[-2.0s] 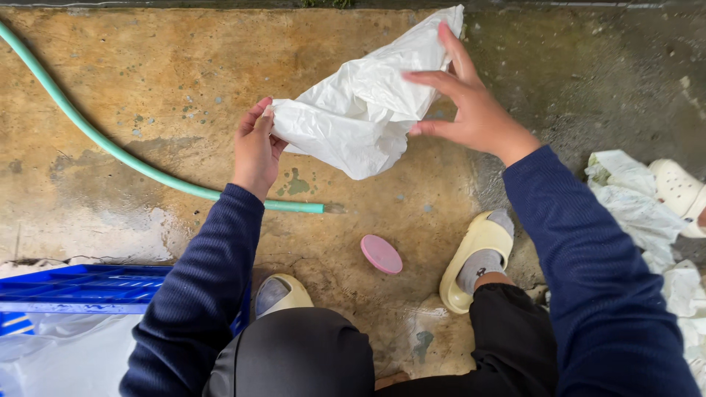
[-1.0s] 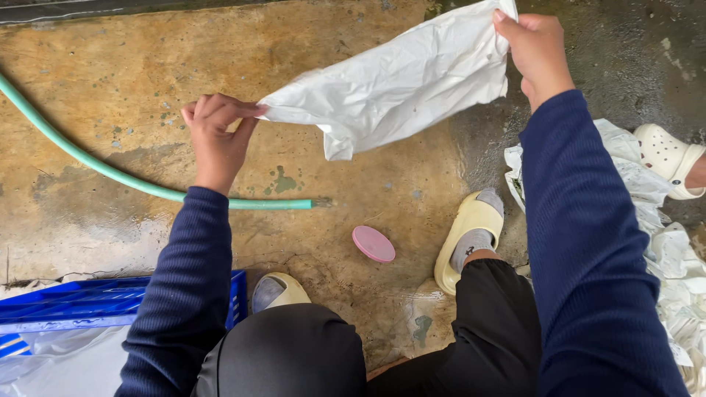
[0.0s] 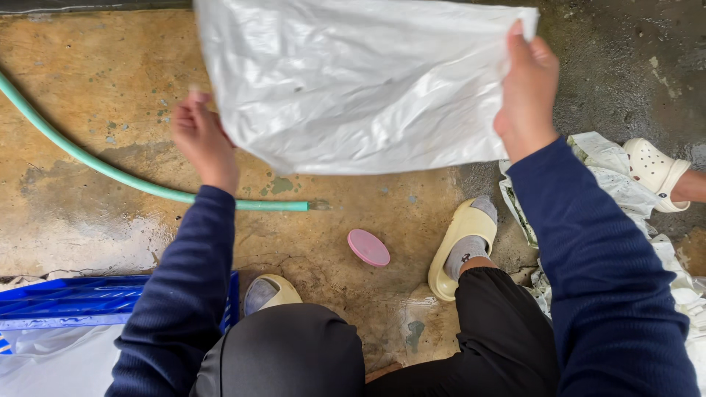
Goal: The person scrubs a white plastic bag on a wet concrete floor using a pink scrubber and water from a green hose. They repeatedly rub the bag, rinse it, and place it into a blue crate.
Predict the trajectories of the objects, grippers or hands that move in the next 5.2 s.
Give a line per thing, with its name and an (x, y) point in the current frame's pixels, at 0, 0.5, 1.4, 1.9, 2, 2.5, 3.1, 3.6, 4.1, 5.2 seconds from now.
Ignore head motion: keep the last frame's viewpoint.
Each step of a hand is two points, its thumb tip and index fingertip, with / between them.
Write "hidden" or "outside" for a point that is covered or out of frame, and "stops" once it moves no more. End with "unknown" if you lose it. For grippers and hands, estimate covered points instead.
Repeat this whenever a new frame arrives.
white plastic bag: (359, 83) (448, 64) (315, 136) (317, 123) (318, 129) (404, 59) (329, 121) (346, 128) (349, 150) (340, 143)
green hose: (114, 173) (114, 173) (114, 173) (114, 173) (114, 173) (114, 173) (114, 173) (114, 173) (114, 173) (156, 176)
left hand: (191, 102)/(202, 115) (289, 128)/(289, 132) (243, 111)/(229, 109) (186, 96)/(198, 106) (181, 95)/(197, 117) (247, 122)/(239, 125) (270, 138)/(247, 131) (345, 226)/(350, 197) (341, 223)/(330, 212) (299, 194)/(284, 185)
right hand: (521, 32)/(511, 52) (549, 24)/(536, 50) (419, 142)/(418, 133) (450, 97)/(446, 94) (453, 96)/(451, 93) (507, 17)/(478, 9) (364, 223)/(336, 225) (414, 178)/(411, 171) (391, 176)/(394, 157) (419, 130)/(424, 115)

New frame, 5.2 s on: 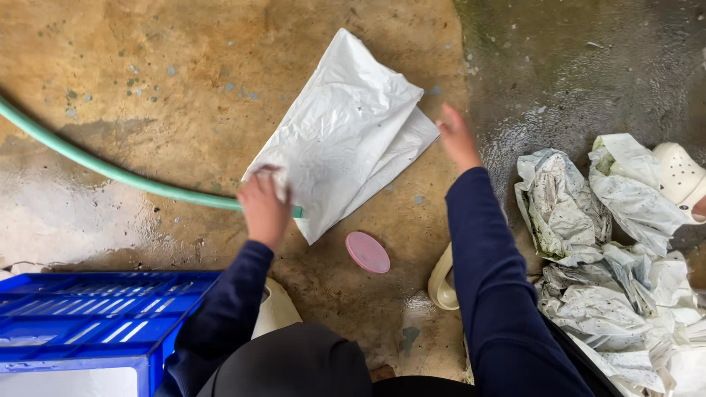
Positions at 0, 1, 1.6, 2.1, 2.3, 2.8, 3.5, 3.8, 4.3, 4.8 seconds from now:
white plastic bag: (342, 138) (348, 145) (341, 149) (341, 151) (341, 150) (343, 161) (344, 144) (345, 151) (349, 150) (353, 151)
left hand: (292, 193)/(274, 182) (303, 242)/(312, 230) (310, 240)/(300, 225) (302, 242)/(299, 226) (305, 238)/(302, 230) (283, 166)/(269, 146) (278, 175)/(273, 174) (288, 191)/(283, 190) (276, 185)/(272, 189) (278, 188)/(270, 192)
right hand: (436, 123)/(443, 105) (442, 165)/(449, 150) (409, 189)/(415, 172) (382, 193)/(386, 170) (383, 196)/(388, 176) (412, 134)/(414, 123) (399, 53)/(402, 51) (388, 63)/(391, 69) (408, 66)/(410, 71) (414, 64)/(412, 49)

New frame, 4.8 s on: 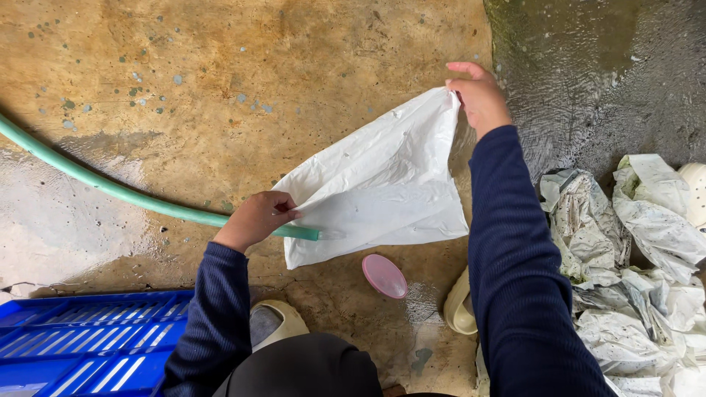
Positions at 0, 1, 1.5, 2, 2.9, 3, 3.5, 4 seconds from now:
white plastic bag: (381, 185) (365, 188) (364, 183) (359, 180) (356, 183) (354, 178) (354, 186) (355, 180)
pink oval scrubber: (384, 276) (371, 269) (376, 224) (428, 159) (406, 98) (406, 92) (405, 80) (411, 122)
left hand: (299, 221)/(290, 225) (357, 262)/(352, 233) (352, 283)/(345, 248) (347, 289)/(339, 249) (286, 229)/(279, 200) (289, 230)/(280, 201) (288, 229)/(285, 198) (258, 221)/(257, 197)
right hand: (449, 90)/(448, 74) (358, 298)/(362, 252) (365, 251)/(372, 220) (413, 180)/(419, 154) (388, 123)/(386, 95) (389, 116)/(391, 92) (390, 99)/(390, 68) (392, 142)/(393, 114)

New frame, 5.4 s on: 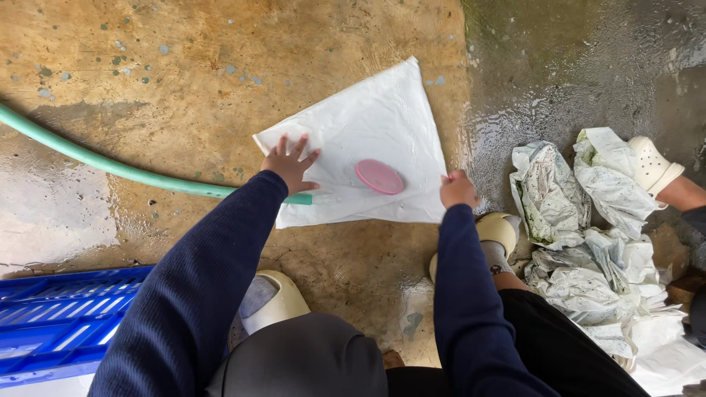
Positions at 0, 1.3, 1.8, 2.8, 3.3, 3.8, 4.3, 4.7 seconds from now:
white plastic bag: (364, 149) (381, 150) (378, 151) (368, 164) (381, 157) (370, 155) stops
pink oval scrubber: (378, 176) (292, 148) (299, 135) (359, 115) (344, 143) (367, 178) (354, 206) (456, 176)
left hand: (322, 193)/(317, 160) (348, 243)/(328, 226) (351, 267)/(335, 231) (341, 283)/(345, 243) (352, 243)/(338, 224) (363, 240)/(361, 238) (320, 206)/(325, 178) (331, 223)/(343, 202)
right hand: (443, 182)/(450, 184) (300, 169)/(281, 152) (303, 158)/(289, 135) (351, 134)/(343, 112) (339, 161)/(343, 137) (364, 194)/(362, 171) (352, 227)/(354, 202) (448, 173)/(470, 165)

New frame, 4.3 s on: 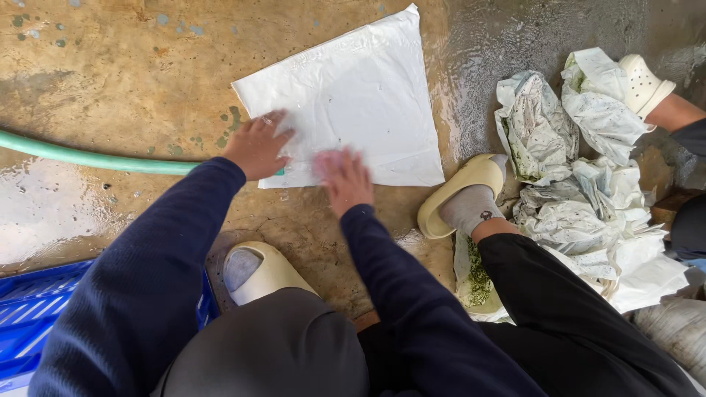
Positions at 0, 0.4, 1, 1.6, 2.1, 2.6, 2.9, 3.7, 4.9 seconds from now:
white plastic bag: (351, 110) (346, 107) (347, 101) (359, 94) (391, 54) (362, 50) (362, 50) (355, 61) (342, 64)
pink oval scrubber: (331, 165) (437, 122) (376, 187) (435, 151) (396, 119) (358, 87) (324, 125) (296, 93) (276, 113)
green hose: (101, 160) (101, 160) (101, 160) (101, 160) (101, 160) (89, 150) (93, 127) (72, 135) (72, 135)
left hand: (293, 170)/(294, 139) (308, 187)/(318, 162) (298, 120)/(300, 121) (298, 160)/(299, 151) (303, 90)/(297, 84) (284, 158)/(282, 141) (281, 119)/(288, 90) (323, 208)/(327, 173) (313, 206)/(325, 175)
right hand: (332, 188)/(330, 162) (429, 119)/(452, 108) (380, 178)/(371, 162) (446, 138)/(438, 135) unknown

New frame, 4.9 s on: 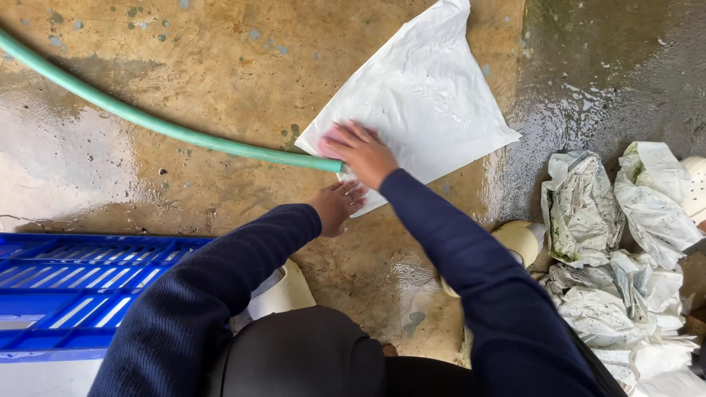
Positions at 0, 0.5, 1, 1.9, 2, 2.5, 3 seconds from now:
white plastic bag: (410, 110) (418, 115) (426, 102) (437, 100) (432, 100) (172, 200) outside
pink oval scrubber: (336, 142) (413, 170) (373, 91) (520, 137) stops
left hand: (346, 235)/(364, 208) (348, 221)/(369, 194) (360, 223)/(384, 192) (428, 153)/(409, 159) (441, 130)/(416, 142) (29, 139)/(31, 165) outside
right hand: (351, 159)/(328, 142) (422, 191)/(406, 169) (387, 114)/(366, 97) (513, 112)/(516, 91) (520, 90)/(522, 67) (411, 151)/(404, 116) (460, 86)/(453, 56)

